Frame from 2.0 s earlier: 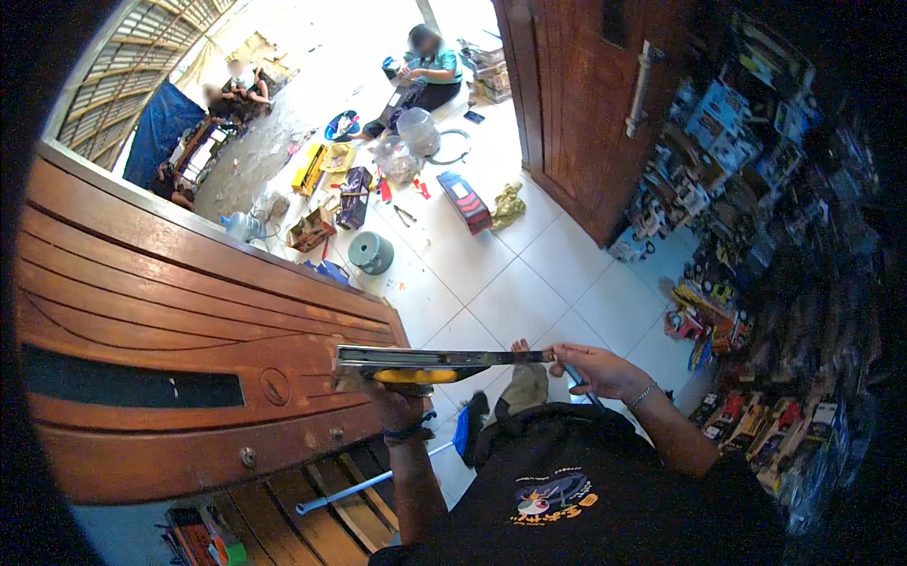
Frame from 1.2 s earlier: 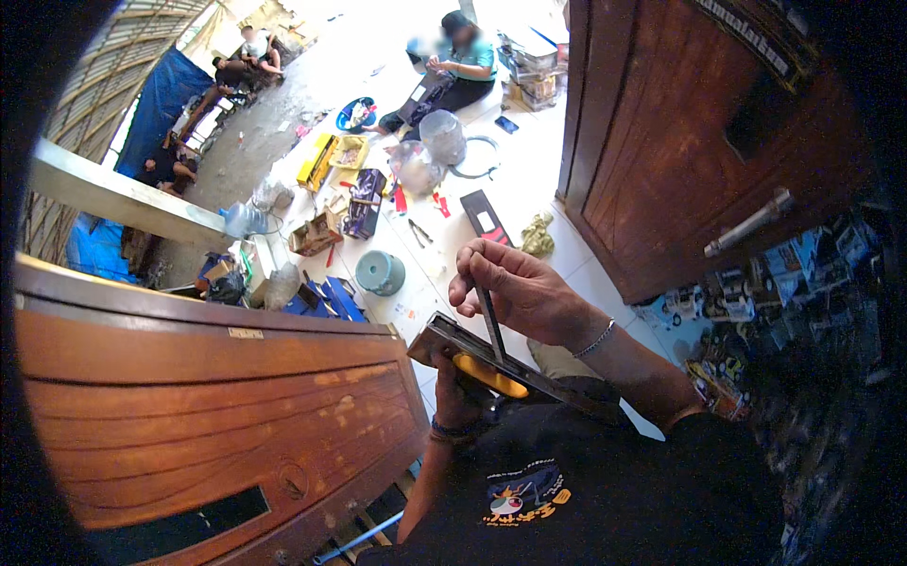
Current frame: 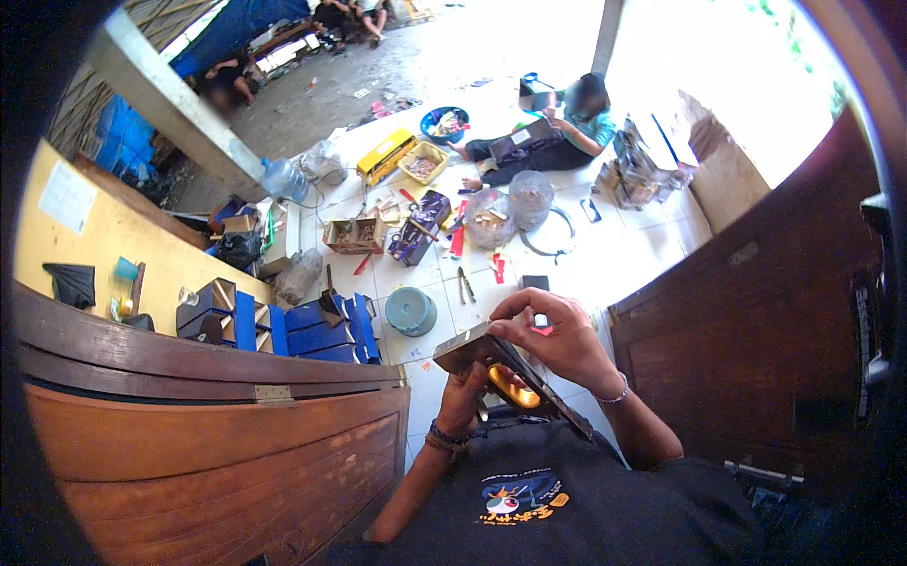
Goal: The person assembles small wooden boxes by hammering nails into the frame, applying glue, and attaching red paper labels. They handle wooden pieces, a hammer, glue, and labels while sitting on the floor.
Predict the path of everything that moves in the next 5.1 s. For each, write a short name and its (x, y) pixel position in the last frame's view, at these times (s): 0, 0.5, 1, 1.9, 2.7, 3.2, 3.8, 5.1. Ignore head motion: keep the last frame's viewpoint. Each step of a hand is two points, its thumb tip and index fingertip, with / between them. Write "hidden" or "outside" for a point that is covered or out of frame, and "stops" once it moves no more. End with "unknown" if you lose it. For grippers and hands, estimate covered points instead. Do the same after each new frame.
yellow and metal staple gun: (499, 374) (402, 345) (345, 263) (336, 184) (298, 154) (363, 231) (399, 283) (389, 260)
left hand: (476, 363)/(494, 346) (372, 349)/(388, 328) (308, 256)/(333, 245) (321, 167)/(340, 181) (287, 146)/(302, 156) (360, 217)/(362, 226) (405, 268)/(404, 268) (394, 267)/(385, 266)
right hand: (496, 334)/(501, 317) (407, 313)/(404, 317) (439, 219)/(411, 241) (393, 186)/(374, 192) (351, 177)/(345, 187) (392, 251)/(385, 259) (413, 295)/(408, 307) (403, 262)/(418, 252)

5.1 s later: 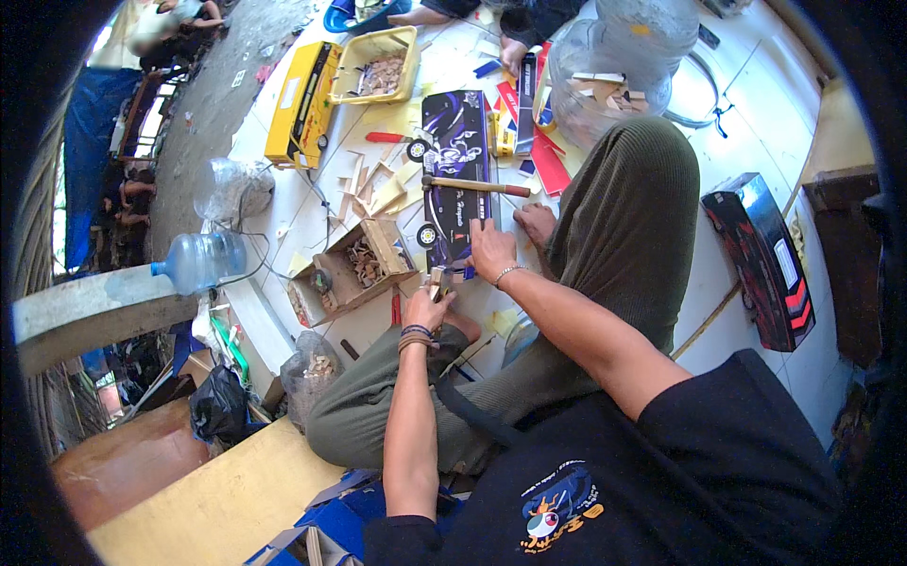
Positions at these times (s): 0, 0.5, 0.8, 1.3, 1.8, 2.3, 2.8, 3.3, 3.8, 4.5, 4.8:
yellow and metal staple gun: (437, 282) (446, 293) (447, 295) (448, 291) (447, 292) (444, 290) (436, 296) (336, 322) (419, 332) stops
purple and black toy bus: (456, 180) (456, 180) (456, 180) (456, 180) (456, 180) (456, 180) (456, 180) (456, 180) (456, 180) (482, 180) (471, 170)
wooden-handled hammer: (473, 185) (473, 185) (473, 185) (473, 185) (473, 185) (473, 185) (473, 185) (466, 182) (468, 186) (462, 74) (487, 38)
left hand: (458, 292)/(436, 296) (462, 306)/(443, 299) (461, 310)/(443, 300) (456, 309)/(441, 296) (454, 307)/(440, 294) (456, 301)/(437, 295) (442, 312)/(424, 303) (348, 337)/(331, 344) (409, 335)/(412, 347) (451, 265)/(483, 269) (480, 278)/(495, 277)
right hand: (466, 266)/(480, 229) (470, 261)/(507, 220) (468, 261)/(501, 227) (466, 262)/(500, 228) (464, 263)/(499, 229) (462, 260)/(496, 230) (460, 240)/(492, 215) (458, 187)/(466, 176) (476, 193)/(480, 182) (449, 84)/(471, 86) (463, 48)/(487, 51)

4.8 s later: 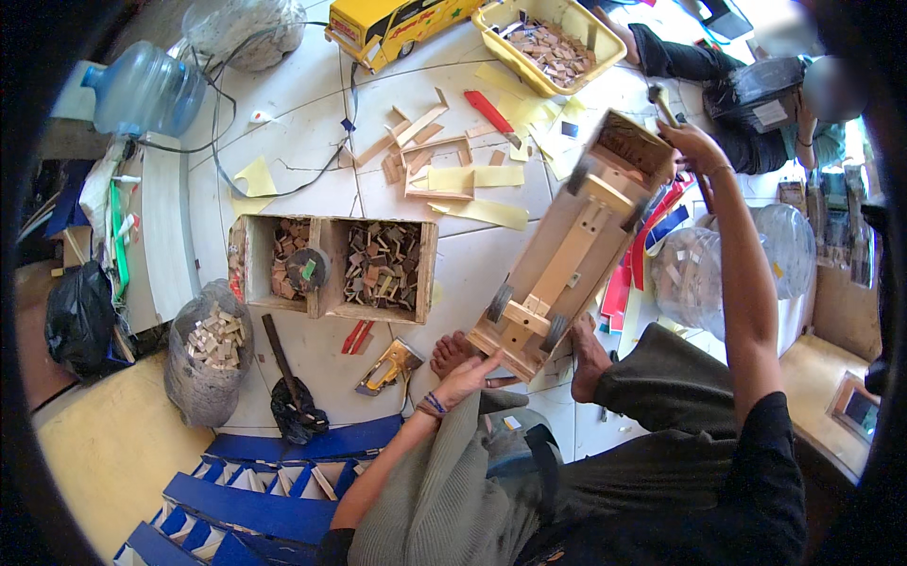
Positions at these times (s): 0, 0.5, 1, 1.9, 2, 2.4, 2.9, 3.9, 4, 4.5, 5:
purple and black toy bus: (572, 248) (559, 233) (566, 252) (545, 258) stops
wooden-handled hammer: (683, 141) (690, 193) (688, 207) (636, 312) (644, 320) (688, 323) (635, 369) (539, 353) (540, 354) (542, 403) (547, 351)
small wooden piece: hidden hidden hidden hidden hidden (279, 238) (277, 264) (468, 320) (469, 320) (471, 317) (475, 315)
left hand: (496, 356)/(497, 350) (500, 348)/(470, 305) (480, 350)/(475, 320) (304, 249)/(295, 243) (303, 250)/(293, 244) (275, 243)/(273, 236) (267, 274)/(268, 264) (465, 323)/(454, 319) (465, 322)/(454, 316) (464, 317)/(455, 308) (467, 315)/(456, 309)
right hand: (654, 122)/(660, 139) (672, 172)/(666, 171) (678, 199)/(675, 203) (642, 309)/(624, 303) (652, 324)/(640, 315) (677, 342)/(671, 336) (618, 383)/(615, 381) (523, 359)/(519, 361) (524, 361)/(520, 363) (534, 420)/(547, 410) (550, 394)/(556, 374)

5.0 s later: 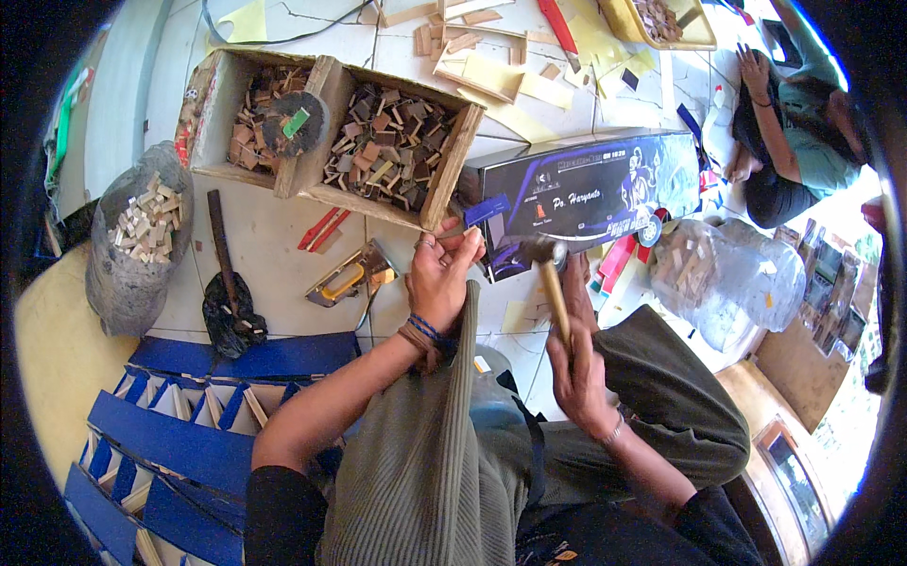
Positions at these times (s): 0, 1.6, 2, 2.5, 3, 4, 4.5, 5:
yellow and metal staple gun: (351, 276) (351, 276) (351, 276) (351, 276) (351, 276) (365, 276) (413, 248) (409, 230)
wooden-handled hammer: (557, 300) (559, 280) (544, 246) (552, 242) (581, 220) (573, 229) stops
small wooden piece: (473, 233) (471, 232) (472, 232) (470, 231) (472, 234) (472, 234) (472, 234) (448, 229)
left hand: (474, 233)/(457, 222) (475, 232)/(459, 221) (475, 231)/(459, 218) (471, 234)/(460, 226) (411, 273)/(394, 263) (364, 307)/(354, 270) (423, 289)/(400, 261) (432, 260)/(395, 241)
right hand: (548, 348)/(559, 327) (545, 290)/(557, 267) (549, 289)/(559, 265) (551, 281)/(562, 267) (580, 259)/(596, 244) (543, 276)/(555, 255) (468, 271)/(468, 249) (445, 239)/(435, 242)

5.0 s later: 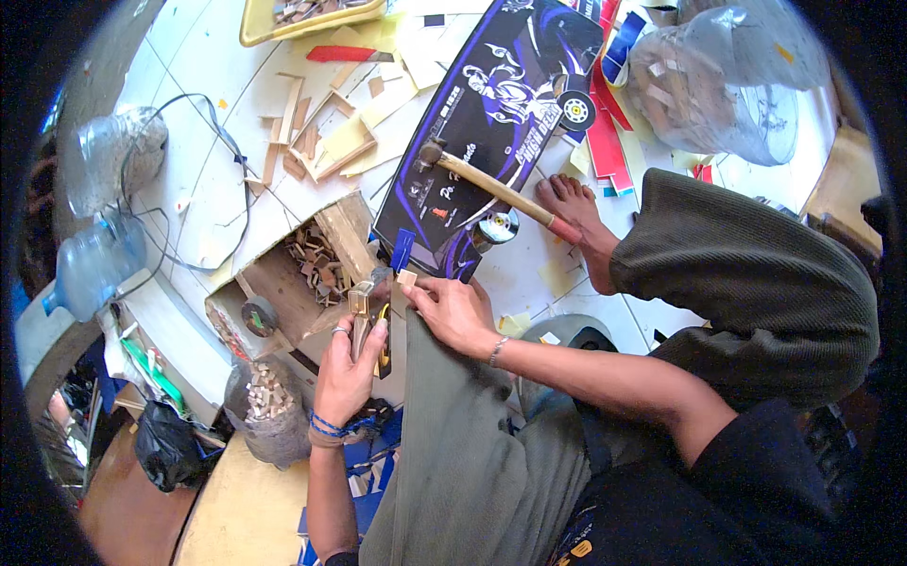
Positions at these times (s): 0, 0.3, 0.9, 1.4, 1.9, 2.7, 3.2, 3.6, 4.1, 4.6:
yellow and metal staple gun: (368, 311) (389, 315) (391, 308) (391, 302) (385, 299) (381, 302) (387, 296) (382, 294) (376, 297) hidden
small wooden piece: (407, 279) (407, 276) (402, 277) (396, 272) (395, 273) (396, 273) (398, 274) (396, 272) (388, 264) hidden
left hand: (383, 327)/(369, 323) (380, 318)/(376, 318) (387, 308)/(363, 300) (391, 302)/(356, 300) (382, 294)/(354, 297) (378, 284)/(345, 297) (385, 286)/(354, 287) (385, 282)/(348, 289) (382, 279)/(341, 289) (360, 340)/(369, 343)
right hand: (411, 288)/(418, 287) (411, 280)/(407, 289) (405, 281)/(405, 279) (402, 277)/(398, 281) (398, 278)/(397, 286) (401, 279)/(400, 291) (401, 277)/(398, 286) (398, 279)/(397, 286) (381, 269)/(392, 275) (402, 199)/(423, 169)

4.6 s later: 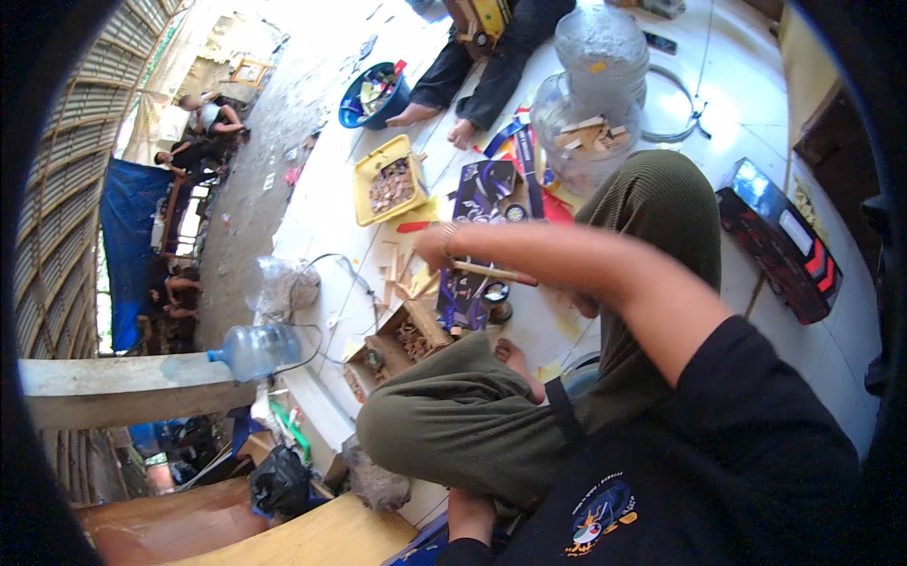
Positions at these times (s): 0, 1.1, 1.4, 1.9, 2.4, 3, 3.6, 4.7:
purple and black toy bus: (479, 219) (479, 219) (479, 219) (479, 219) (485, 240) (469, 226) (473, 227) (506, 225)
wooden-handled hammer: (490, 272) (490, 272) (533, 275) (595, 279) hidden hidden (575, 273) (575, 273)
small white glue bottle: hidden (650, 256) (661, 250) (617, 239) hidden hidden (543, 233) (422, 248)
left hand: (438, 385)/(450, 398) (471, 291)/(467, 268) (538, 290)/(549, 274) (582, 280)/(587, 274) (462, 274)/(467, 282) (441, 258)/(449, 277) (480, 249)/(456, 269) (509, 309)/(517, 318)
right hand: (436, 283)/(446, 270) (644, 262)/(657, 251) (655, 257)/(667, 252) (619, 246)/(619, 237) (500, 262)/(520, 276) (505, 257)/(522, 261) (539, 243)/(541, 231) (429, 261)/(425, 255)

